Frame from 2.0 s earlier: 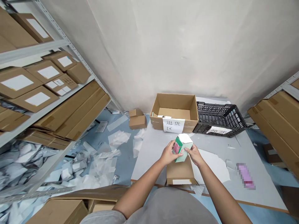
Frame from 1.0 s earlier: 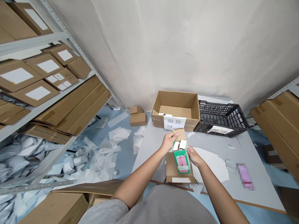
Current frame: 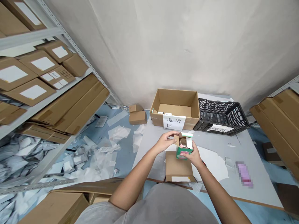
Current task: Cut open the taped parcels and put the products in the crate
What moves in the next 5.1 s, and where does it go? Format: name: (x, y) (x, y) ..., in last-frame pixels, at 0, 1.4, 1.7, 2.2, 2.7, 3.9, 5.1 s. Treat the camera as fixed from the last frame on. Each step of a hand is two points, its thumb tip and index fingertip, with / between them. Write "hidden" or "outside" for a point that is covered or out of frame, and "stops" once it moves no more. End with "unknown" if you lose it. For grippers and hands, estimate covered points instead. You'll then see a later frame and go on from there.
green and white product box: (185, 146) (180, 151) (180, 152) (180, 153) (180, 153) (172, 143) (211, 109)
left hand: (178, 140)/(180, 134) (177, 139)/(178, 132) (179, 140)/(177, 128) (181, 140)/(186, 137) (182, 148)/(186, 140) (171, 148)/(171, 134) (208, 115)/(208, 104)
right hand: (180, 154)/(185, 141) (176, 158)/(180, 145) (176, 155)/(180, 144) (176, 154)/(181, 144) (176, 153)/(181, 144) (176, 147)/(176, 138) (214, 115)/(214, 106)

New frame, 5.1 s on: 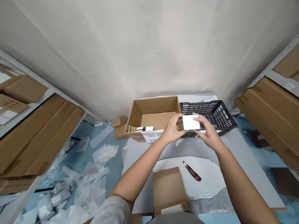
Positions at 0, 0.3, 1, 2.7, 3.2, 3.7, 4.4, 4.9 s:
green and white product box: (190, 123) (199, 113) (192, 122) stops
opened cardboard shipping box: (169, 192) (169, 192) (169, 192) (169, 192) (169, 191) (198, 173) outside outside
left hand: (189, 131)/(186, 118) (199, 119)/(197, 106) (192, 127)/(190, 121) (184, 128)/(186, 121) unknown
right hand: (195, 130)/(193, 120) (201, 119)/(202, 107) (193, 127)/(190, 121) (196, 126)/(193, 122) (174, 183)/(172, 175) (212, 181)/(217, 171) (247, 178)/(242, 172) (167, 202)/(164, 199)

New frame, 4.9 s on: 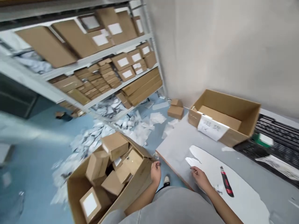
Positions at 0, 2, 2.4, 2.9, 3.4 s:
left hand: (158, 166)/(160, 163) (215, 167)/(216, 163) (158, 160)/(159, 156) (129, 172)/(127, 172) unknown
right hand: (193, 171)/(190, 169) (240, 185)/(235, 180) (182, 159)/(180, 158) (138, 162)/(138, 157) (137, 160)/(137, 155)

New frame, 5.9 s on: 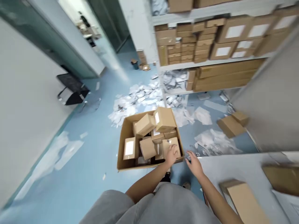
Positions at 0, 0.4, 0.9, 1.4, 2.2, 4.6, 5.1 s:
small taped parcel with white label: (243, 202) (243, 202) (243, 202) (243, 202) (243, 202) hidden outside
plain brown cardboard parcel: (147, 148) (147, 149) (150, 148) (153, 147) (224, 172) (233, 177) (233, 177)
left hand: (177, 152)/(178, 145) (145, 154)/(141, 152) unknown
right hand: (188, 159)/(185, 152) (155, 149)/(155, 145) unknown

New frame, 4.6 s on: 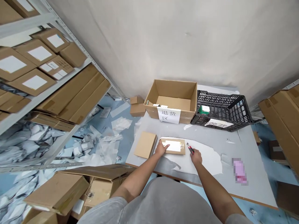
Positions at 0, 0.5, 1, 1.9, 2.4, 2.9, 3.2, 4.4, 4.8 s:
red and black utility knife: (191, 149) (192, 148) (178, 147) (164, 145) (165, 145) (181, 147) (183, 147) (190, 149) (189, 146)
right hand: (192, 154)/(192, 150) (193, 152)/(193, 151) (181, 148)/(178, 146) (168, 146)/(168, 146) (172, 146)/(170, 145) (186, 148)/(185, 148) (186, 148)/(185, 148) (190, 149)/(189, 150) (190, 147)/(189, 148)

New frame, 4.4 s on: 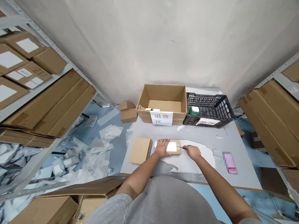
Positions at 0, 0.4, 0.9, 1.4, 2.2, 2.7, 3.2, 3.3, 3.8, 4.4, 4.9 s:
red and black utility knife: (185, 148) (184, 146) (189, 147) (186, 154) (185, 155) (185, 154) (187, 157) (187, 156) (186, 154) (186, 157) (186, 153)
left hand: (170, 156)/(170, 140) (170, 155)/(170, 140) (172, 153)/(169, 140) (176, 146)/(177, 139) (176, 146)/(176, 139) (176, 146)/(176, 139) (176, 145)/(176, 139) (176, 145)/(176, 139) (175, 146)/(176, 139) (176, 145)/(175, 139) (178, 145)/(175, 139)

